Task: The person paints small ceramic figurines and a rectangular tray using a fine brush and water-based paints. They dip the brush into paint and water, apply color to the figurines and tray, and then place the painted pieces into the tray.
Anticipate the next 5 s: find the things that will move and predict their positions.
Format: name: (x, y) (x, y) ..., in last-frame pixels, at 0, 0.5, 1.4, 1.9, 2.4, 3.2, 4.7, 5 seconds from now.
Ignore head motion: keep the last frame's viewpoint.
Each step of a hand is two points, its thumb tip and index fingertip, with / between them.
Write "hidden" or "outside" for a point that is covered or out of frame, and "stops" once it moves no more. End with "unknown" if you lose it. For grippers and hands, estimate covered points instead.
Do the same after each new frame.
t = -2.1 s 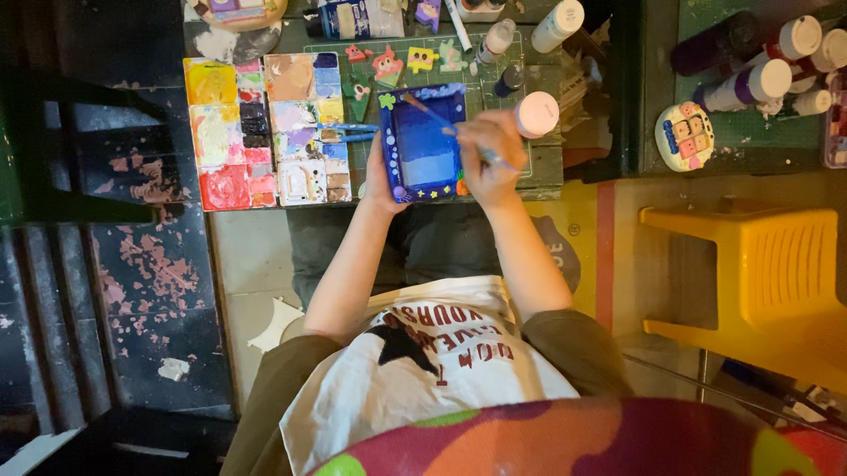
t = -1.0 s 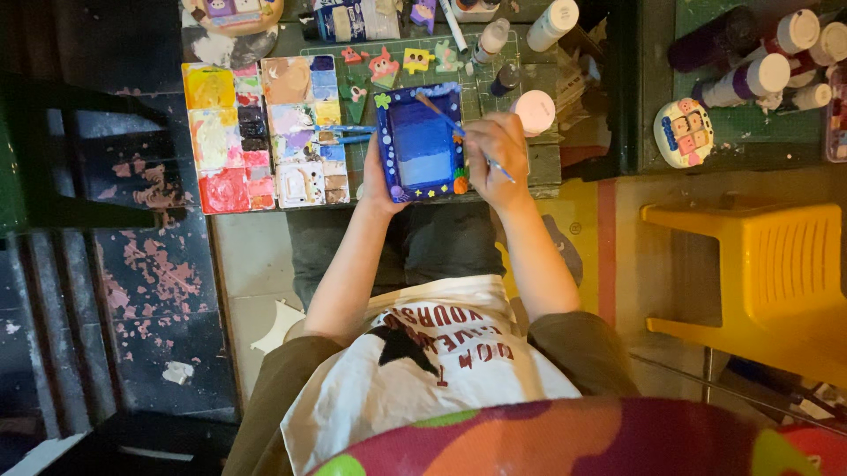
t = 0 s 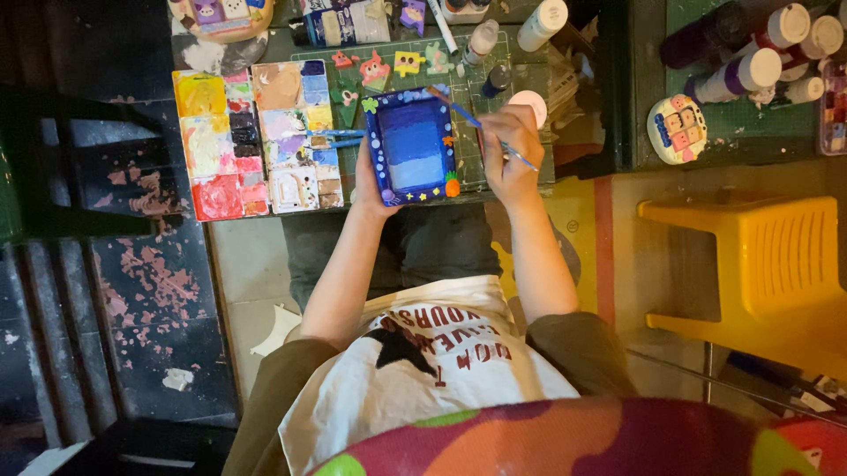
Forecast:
blue-handled paintbrush: (483, 128) (502, 123) (471, 47) (511, 69) (484, 158) (472, 171) (486, 190) (488, 199)
right hand: (493, 124)/(496, 130) (511, 113)/(511, 121) (476, 19)/(476, 26) (515, 53)/(514, 59) (482, 152)/(490, 154) (466, 171)/(477, 169) (481, 190)/(490, 188) (481, 203)/(490, 197)

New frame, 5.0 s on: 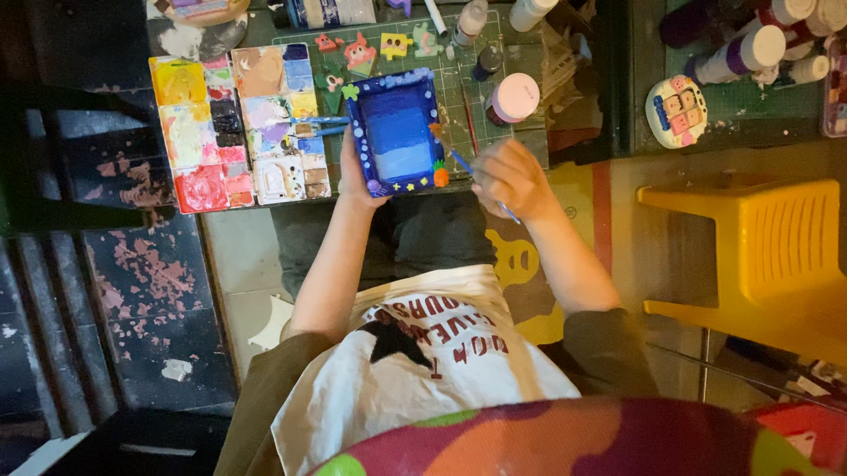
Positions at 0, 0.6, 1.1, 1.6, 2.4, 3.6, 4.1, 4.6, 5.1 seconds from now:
blue-handled paintbrush: (478, 177) (508, 140) (505, 149) (507, 157) (514, 155) (487, 208) (493, 197) (501, 199) outside
right hand: (472, 182)/(480, 175) (512, 130)/(509, 139) (524, 134)/(519, 143) (523, 142)/(519, 152) (522, 142)/(521, 155) (479, 208)/(487, 205) (498, 197)/(502, 197) (507, 199)/(508, 197) outside

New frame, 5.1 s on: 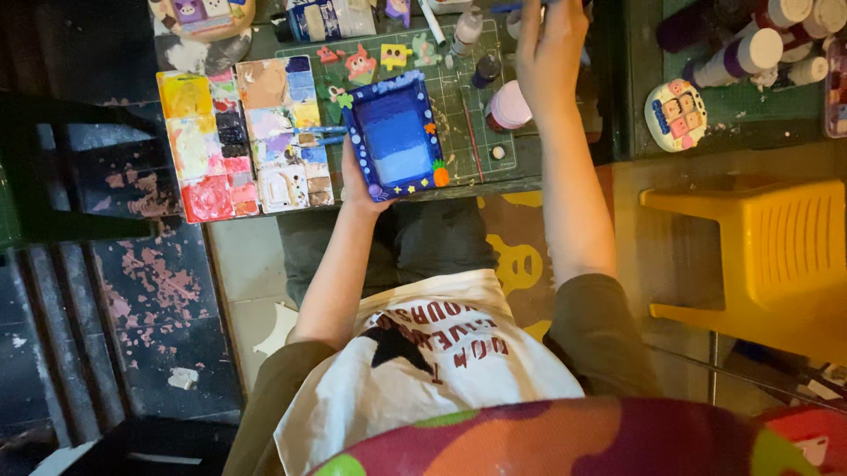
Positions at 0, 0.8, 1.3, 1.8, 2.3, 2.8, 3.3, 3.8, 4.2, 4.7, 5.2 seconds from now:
blue decorated rectangular tray: (394, 136) (396, 138) (393, 131) (357, 54) (353, 65) (337, 58) (322, 55) (322, 51) (320, 44) (325, 40) (322, 33)
blue-handled paintbrush: (516, 5) (494, 9) (503, 5) (557, 135) (514, 161) (476, 174) (472, 174) (455, 193) (461, 188) (422, 200) (436, 199)
left hand: (353, 126)/(387, 114) (356, 128)/(392, 117) (353, 117)/(391, 107) (281, 35)/(341, 6) (270, 48)/(335, 14) (251, 64)/(303, 15) (236, 76)/(272, 17) (242, 81)/(278, 18) (243, 77)/(279, 17) (241, 69)/(277, 9) (240, 68)/(272, 8)
right hand: outside/(528, 6) outside outside (583, 120)/(574, 133) (531, 148)/(537, 157) (467, 187)/(482, 171) (468, 194)/(478, 180) (438, 207)/(454, 192) (452, 209)/(463, 194) (417, 227)/(439, 216) (439, 214)/(444, 202)

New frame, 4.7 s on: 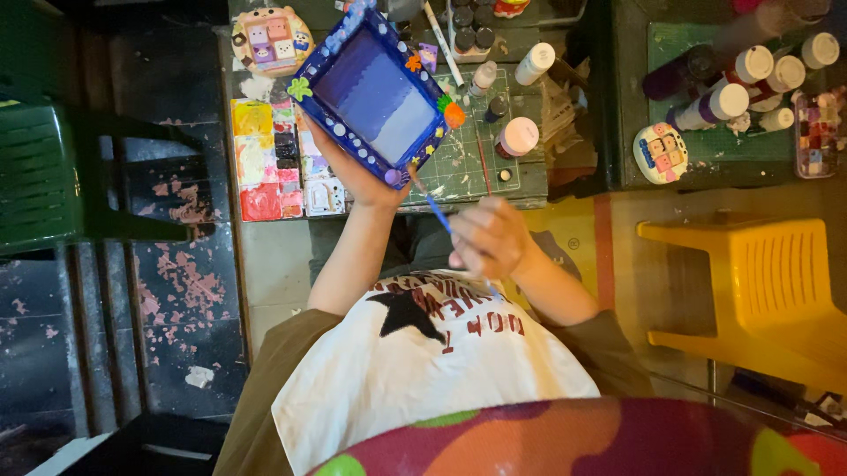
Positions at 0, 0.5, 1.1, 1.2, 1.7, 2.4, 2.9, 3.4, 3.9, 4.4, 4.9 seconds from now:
blue decorated rectangular tray: (375, 95) (372, 90) (373, 90) (373, 92) (384, 97) (377, 92) (378, 92) (381, 95) (371, 101) (358, 112) (366, 116)
blue-handled paintbrush: (451, 229) (464, 229) (495, 188) (511, 172) (494, 191) (505, 212) (484, 232) (522, 207) (516, 225) (491, 206) (535, 216)
left hand: (306, 116)/(338, 70) (305, 115)/(334, 69) (305, 113)/(337, 67) (306, 112)/(338, 66) (311, 103)/(352, 62) (309, 101)/(356, 55) (309, 101)/(365, 54) (312, 93)/(387, 46) (295, 111)/(354, 53) (292, 153)/(309, 100) (295, 149)/(329, 90)
right hand: (446, 252)/(465, 243) (466, 241)/(470, 232) (510, 172)/(505, 176) (517, 166)/(510, 171) (508, 176)/(508, 183) (505, 234)/(513, 218) (496, 240)/(498, 229) (536, 213)/(533, 204) (522, 226)/(526, 222) (495, 216)/(505, 210) (547, 217)/(546, 216)

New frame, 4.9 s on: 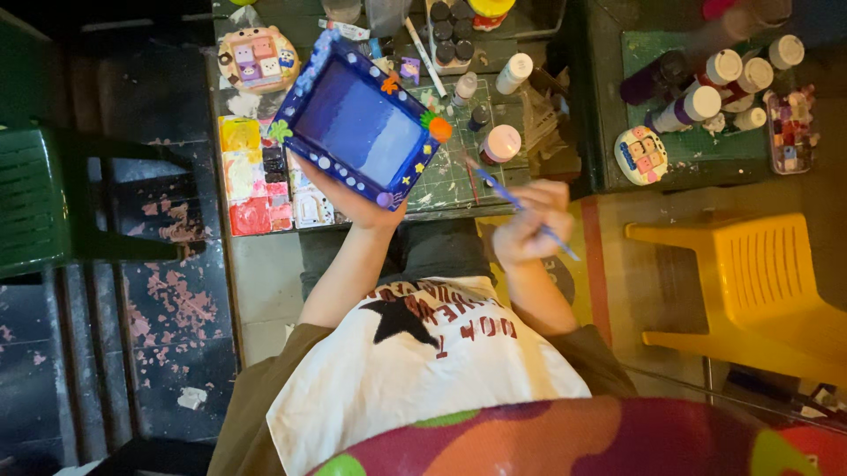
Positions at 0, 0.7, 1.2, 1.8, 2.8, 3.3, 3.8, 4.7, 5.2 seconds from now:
blue decorated rectangular tray: (359, 122) (368, 121) (373, 126) (379, 144) (387, 161) (385, 157) (372, 155) (329, 165) (339, 166)
blue-handled paintbrush: (520, 208) (531, 241) (518, 220) (527, 173) (528, 152) (521, 168) (493, 211) (462, 149) (474, 99)
left hand: (292, 153)/(323, 98) (317, 118)/(387, 80) (334, 121)/(389, 86) (351, 124)/(405, 98) (353, 134)/(393, 116) (351, 136)/(386, 119) (336, 140)/(371, 125) (268, 149)/(313, 128) (275, 152)/(325, 130)
right hand: (532, 207)/(531, 208) (545, 250)/(539, 230) (535, 240)/(532, 222) (525, 175)/(529, 178) (532, 154)/(532, 148) (537, 168)/(532, 163) (490, 223)/(495, 207) (469, 140)/(464, 137) (491, 84)/(487, 92)

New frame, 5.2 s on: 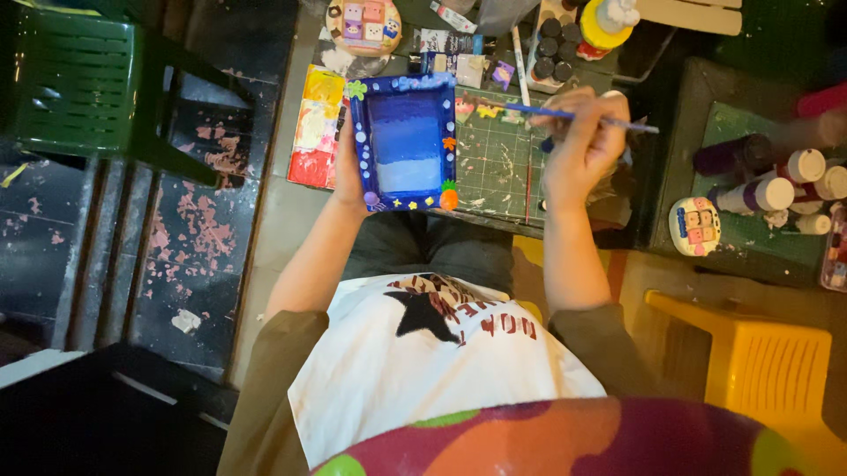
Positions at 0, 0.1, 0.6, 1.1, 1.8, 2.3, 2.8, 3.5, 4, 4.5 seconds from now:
blue decorated rectangular tray: (404, 143) (408, 145) (438, 158) (455, 162) (457, 158) (467, 159) (470, 159) (473, 153) (473, 137) (478, 132)
blue-handled paintbrush: (562, 115) (556, 109) (582, 147) (601, 172) (574, 251) (510, 223) (504, 215) (452, 227) (455, 189) (454, 190)
left hand: (349, 111)/(402, 105) (354, 114)/(406, 108) (385, 125)/(438, 124) (404, 136)/(452, 133) (413, 138)/(451, 133) (419, 137)/(463, 138) (422, 139)/(471, 139) (420, 133)/(474, 135) (410, 137)/(482, 133) (413, 142)/(474, 128)
right hand: (586, 105)/(578, 112) (577, 95)/(570, 105) (604, 142)/(595, 148) (620, 194)/(596, 181) (581, 257)/(574, 244) (505, 212)/(503, 211) (506, 208)/(505, 209) (450, 247)/(461, 235) (467, 201)/(461, 193) (465, 208)/(463, 203)

